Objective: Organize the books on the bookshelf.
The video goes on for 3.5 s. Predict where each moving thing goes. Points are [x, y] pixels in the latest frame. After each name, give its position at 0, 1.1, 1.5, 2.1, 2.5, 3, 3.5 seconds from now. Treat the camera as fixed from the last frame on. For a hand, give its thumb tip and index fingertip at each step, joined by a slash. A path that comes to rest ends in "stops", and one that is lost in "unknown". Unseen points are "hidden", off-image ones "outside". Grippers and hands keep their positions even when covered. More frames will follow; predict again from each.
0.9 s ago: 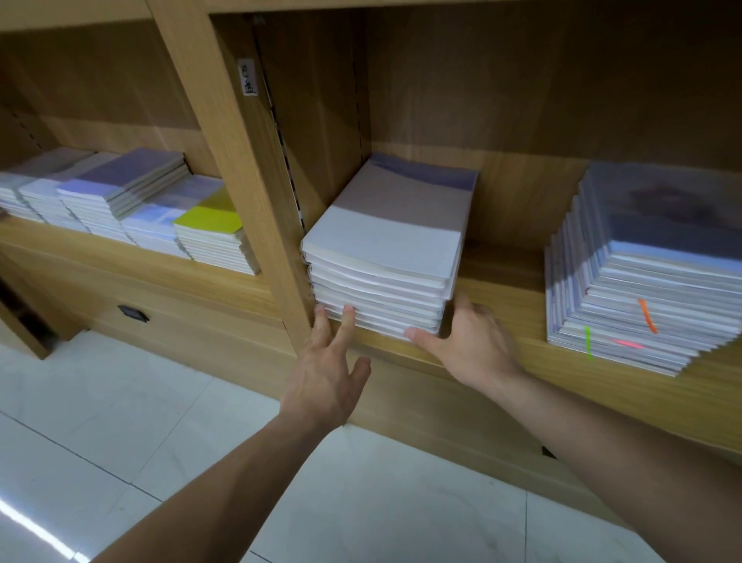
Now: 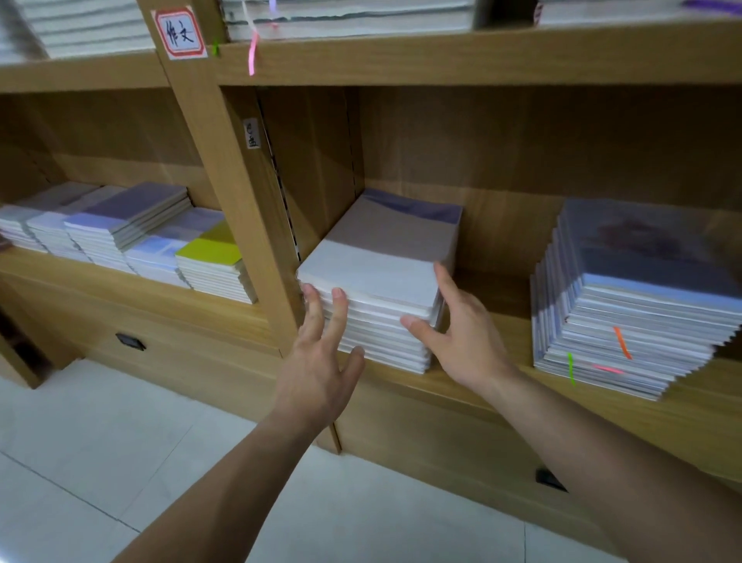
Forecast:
left hand: [366, 346]/[338, 286] [392, 303]/[378, 273] [390, 308]/[375, 275] [394, 311]/[384, 275] [365, 367]/[335, 308] [368, 391]/[344, 333] [360, 381]/[344, 336]
right hand: [404, 316]/[439, 259] [415, 360]/[446, 288] [419, 361]/[438, 290] [414, 377]/[440, 301] [427, 399]/[437, 326] [426, 402]/[436, 327] [420, 413]/[432, 334]

